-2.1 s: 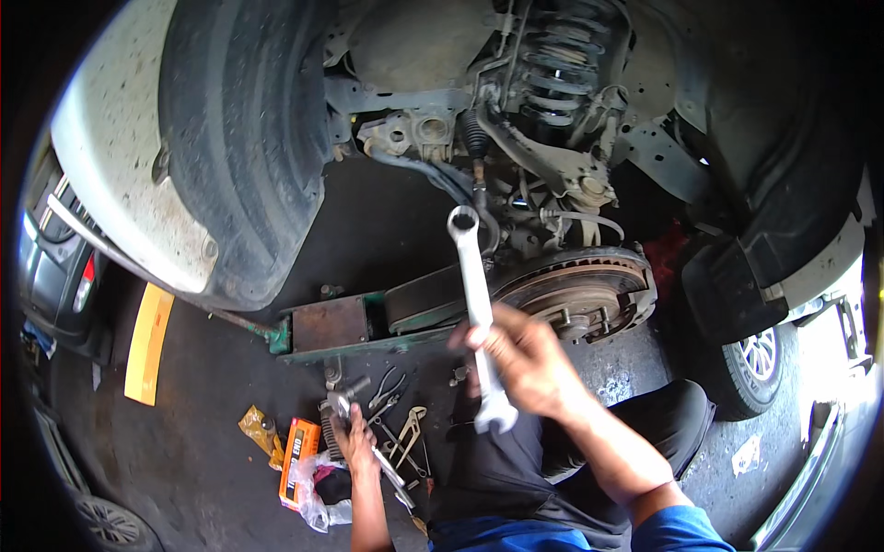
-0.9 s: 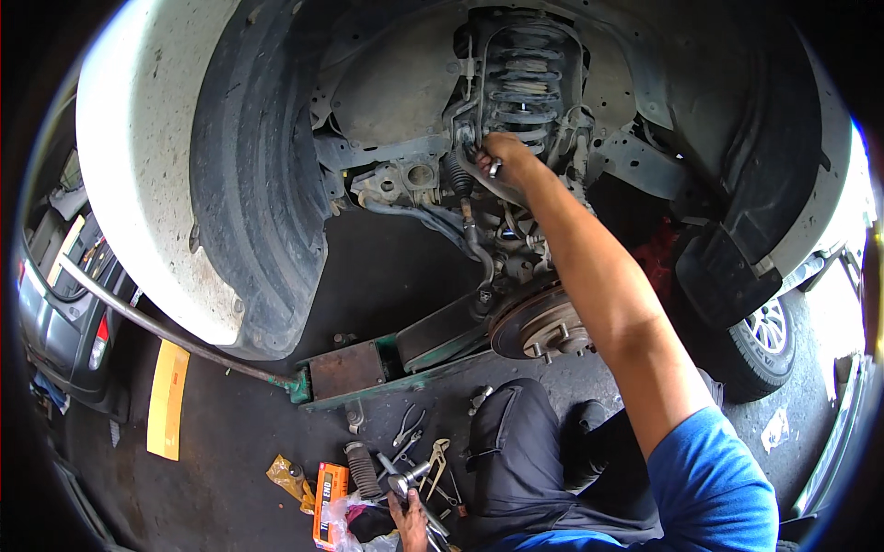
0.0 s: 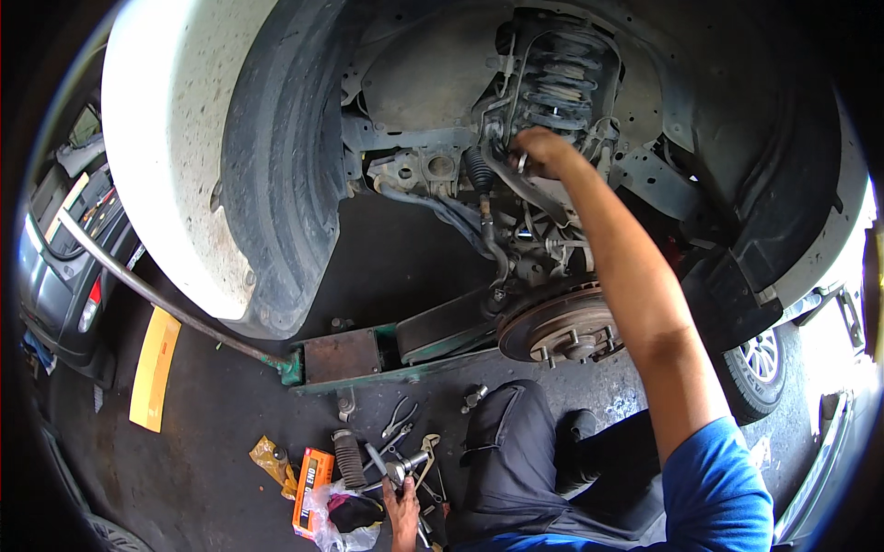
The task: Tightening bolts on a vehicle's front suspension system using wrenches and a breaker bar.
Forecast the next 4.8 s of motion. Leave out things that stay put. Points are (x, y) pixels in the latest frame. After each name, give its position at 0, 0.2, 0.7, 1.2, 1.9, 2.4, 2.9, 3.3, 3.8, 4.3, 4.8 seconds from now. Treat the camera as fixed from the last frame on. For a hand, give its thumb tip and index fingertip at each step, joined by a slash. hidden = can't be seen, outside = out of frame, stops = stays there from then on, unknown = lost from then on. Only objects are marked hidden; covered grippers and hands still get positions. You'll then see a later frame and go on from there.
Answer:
silver combination wrench: (522, 161) (536, 132) (525, 180) (529, 88) (523, 79) (507, 87) (510, 95) (517, 102) (518, 107) (522, 99) (518, 78)
ratchet wrench with deep socket: (405, 497) (407, 495) (411, 490) (405, 499) (389, 490) (386, 433) (426, 357) (428, 249) (425, 171) stops
left hand: (409, 477)/(399, 473) (408, 478)/(402, 477) (412, 476)/(403, 471) (403, 484)/(396, 479) (365, 473)/(387, 480) (352, 403)/(376, 392) (398, 316)/(426, 353) (419, 197)/(424, 209) (434, 128)/(411, 133) (440, 128)/(440, 151) (436, 165)/(420, 147)
right hand: (513, 138)/(510, 147) (523, 121)/(519, 128) (516, 159)/(515, 170) (515, 97)/(539, 97) (523, 94)/(525, 84) (507, 97)/(518, 101) (511, 106)/(511, 90) (510, 112)/(517, 93) (509, 119)/(518, 93) (514, 111)/(523, 91) (511, 83)/(515, 73)

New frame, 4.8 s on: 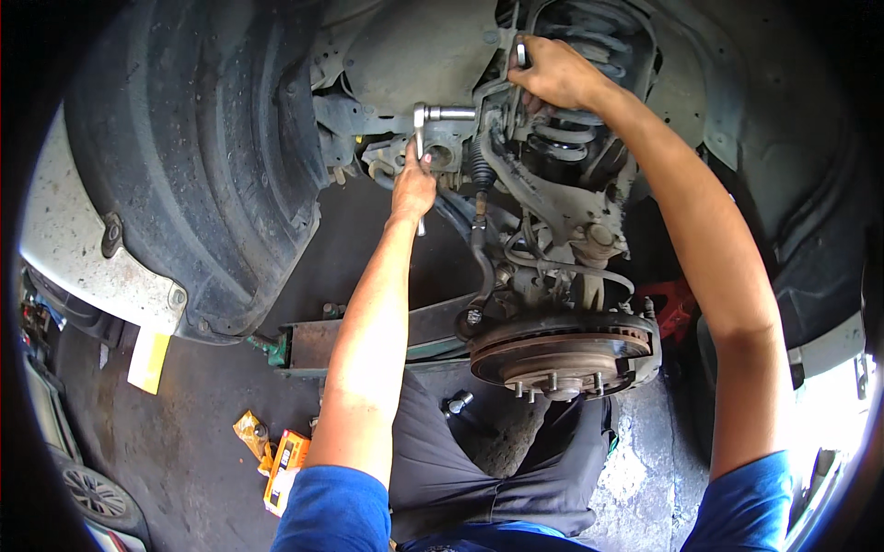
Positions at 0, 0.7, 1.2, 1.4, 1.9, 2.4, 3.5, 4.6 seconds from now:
silver combination wrench: (521, 59) (494, 63) (490, 65) (514, 77) (519, 73) (508, 70) (509, 71) (503, 62)
ratchet wrench with deep socket: (420, 159) (396, 154) (393, 159) (414, 168) (408, 161) (412, 175) (408, 170) (406, 164)
left hand: (428, 155)/(413, 134) (408, 178)/(399, 170) (402, 150)/(383, 138) (431, 132)/(431, 151) (430, 129)/(430, 149) (430, 141)/(430, 148) (428, 112)/(427, 146) (418, 129)/(412, 145)
right hand: (509, 65)/(518, 53) (493, 77)/(491, 45) (490, 81)/(495, 65) (517, 95)/(516, 59) (520, 89)/(524, 70) (507, 94)/(510, 68) (513, 83)/(516, 50) (502, 78)/(506, 49)

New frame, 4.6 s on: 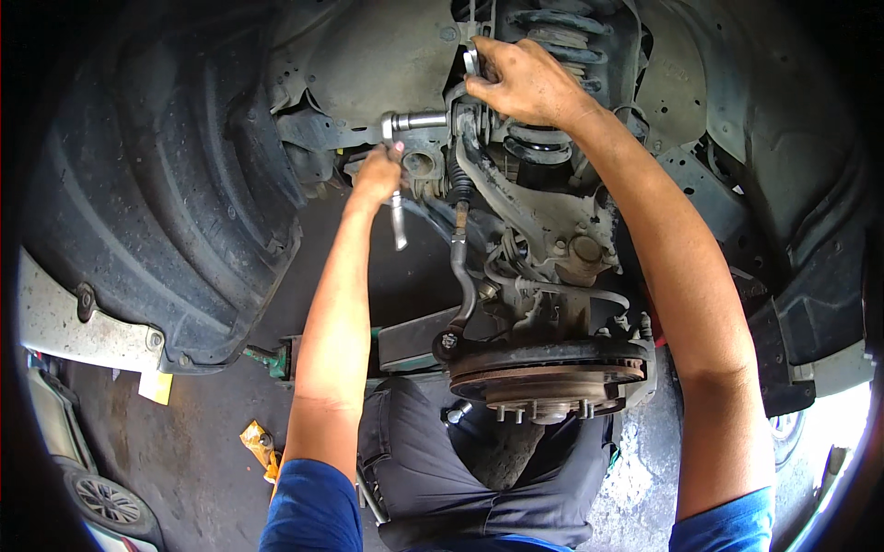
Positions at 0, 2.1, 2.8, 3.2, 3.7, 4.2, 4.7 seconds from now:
ratchet wrench with deep socket: (392, 177) (406, 168) stops
left hand: (402, 140)/(399, 156) (425, 132)/(431, 106) (429, 126)/(436, 105) stops

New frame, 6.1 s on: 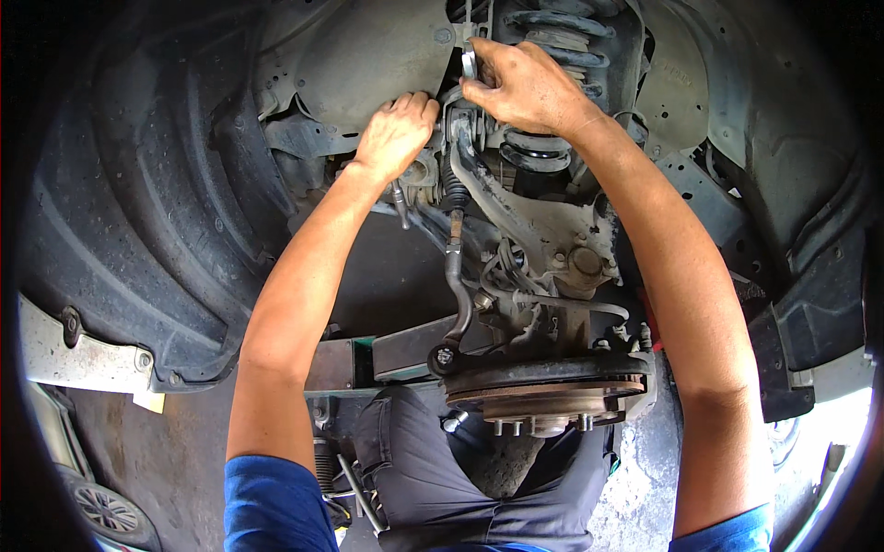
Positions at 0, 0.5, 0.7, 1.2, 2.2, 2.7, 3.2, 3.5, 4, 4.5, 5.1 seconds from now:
silver combination wrench: (470, 66) (464, 66) (466, 67) (476, 68) (458, 68) (447, 66) (462, 68) (482, 75) (474, 71) (460, 72) (452, 72)
ratchet wrench with deep socket: (395, 174) (394, 177) (394, 178) (385, 191) (375, 182) (372, 176) (376, 177) (395, 185) (383, 179) (358, 164) (374, 180)
left hand: (418, 129)/(423, 107) (416, 131)/(422, 109) (421, 139)/(425, 113) (389, 145)/(385, 145) (386, 184)/(362, 156) (388, 199)/(356, 163) (380, 204)/(352, 165) (399, 198)/(381, 173) (391, 214)/(373, 189) (365, 172)/(376, 171) (387, 215)/(362, 193)
right hand: (469, 87)/(470, 50) (467, 87)/(470, 53) (467, 85)/(473, 55) (468, 79)/(476, 43) (450, 85)/(456, 47) (448, 90)/(453, 50) (447, 84)/(453, 64) (468, 89)/(475, 67) (467, 87)/(477, 69) (462, 88)/(465, 65) (445, 96)/(446, 54)

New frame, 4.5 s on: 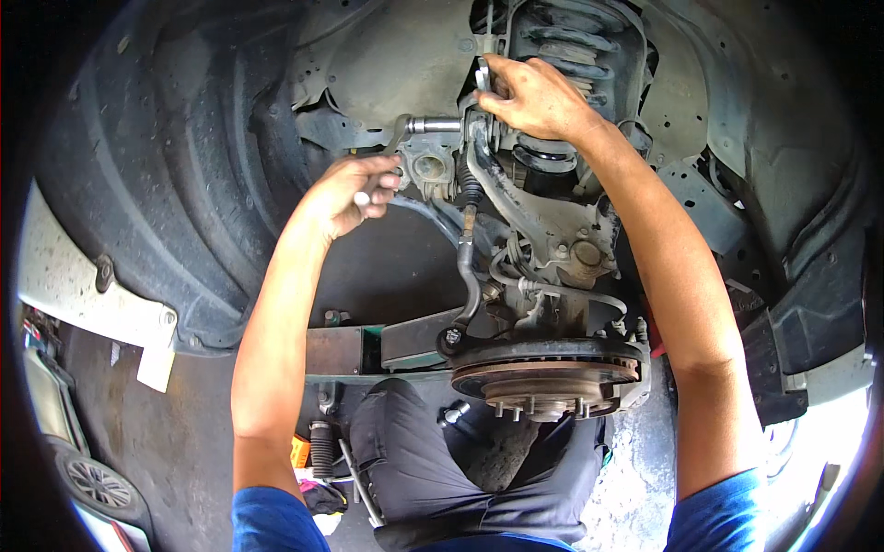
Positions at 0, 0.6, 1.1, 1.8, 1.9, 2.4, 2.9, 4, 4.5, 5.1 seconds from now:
ratchet wrench with deep socket: (387, 157) (397, 175) (385, 163) (409, 178) (389, 164) (394, 169) (399, 159) (404, 168) stops
left hand: (393, 164)/(402, 165) (407, 208)/(385, 186) (407, 203)/(405, 198) (418, 203)/(405, 198) (404, 181)/(404, 186) (406, 205)/(396, 208) (406, 179)/(402, 183) (412, 198)/(400, 195) (411, 199)/(401, 200) (413, 194)/(397, 181)
right hand: (485, 94)/(488, 73) (469, 100)/(471, 62) (487, 93)/(491, 72) (490, 99)/(497, 75) (487, 98)/(491, 70) (485, 99)/(494, 83) (485, 97)/(488, 62) (479, 91)/(500, 67) (477, 78)/(507, 52) (472, 81)/(511, 58)

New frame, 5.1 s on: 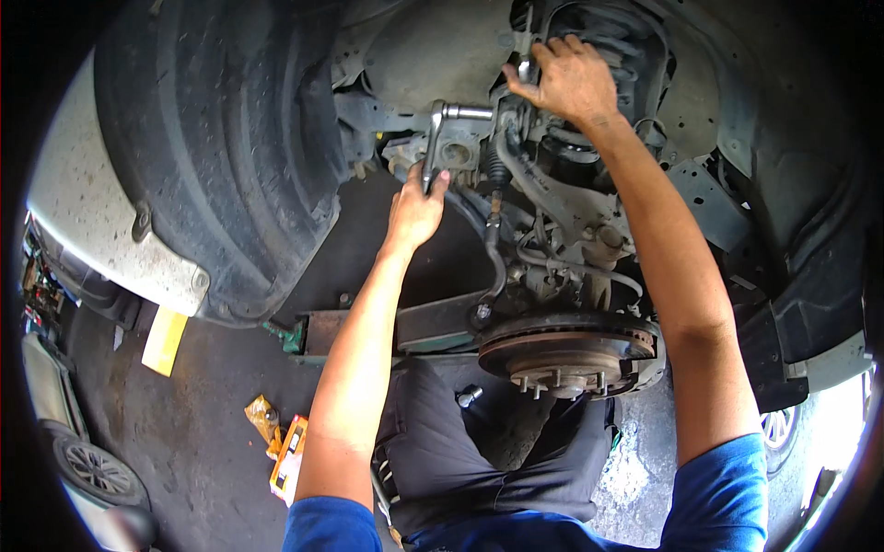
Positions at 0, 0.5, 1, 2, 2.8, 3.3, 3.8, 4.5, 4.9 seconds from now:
ratchet wrench with deep socket: (431, 152) hidden hidden (430, 153) (433, 145) (435, 146) (427, 146) (456, 137) (436, 141)
long metal extension pipe: (370, 464) (370, 464) (371, 459) (405, 305) (411, 277) (416, 268) (423, 254) (400, 266) (406, 270)
left hand: (443, 172)/(426, 161) (317, 401)/(320, 403) (383, 485)/(369, 482) (409, 375)/(387, 352) (417, 344)/(395, 317) (425, 325)/(414, 327) (431, 299)/(421, 293) (396, 341)/(407, 315) (416, 360)/(408, 328)

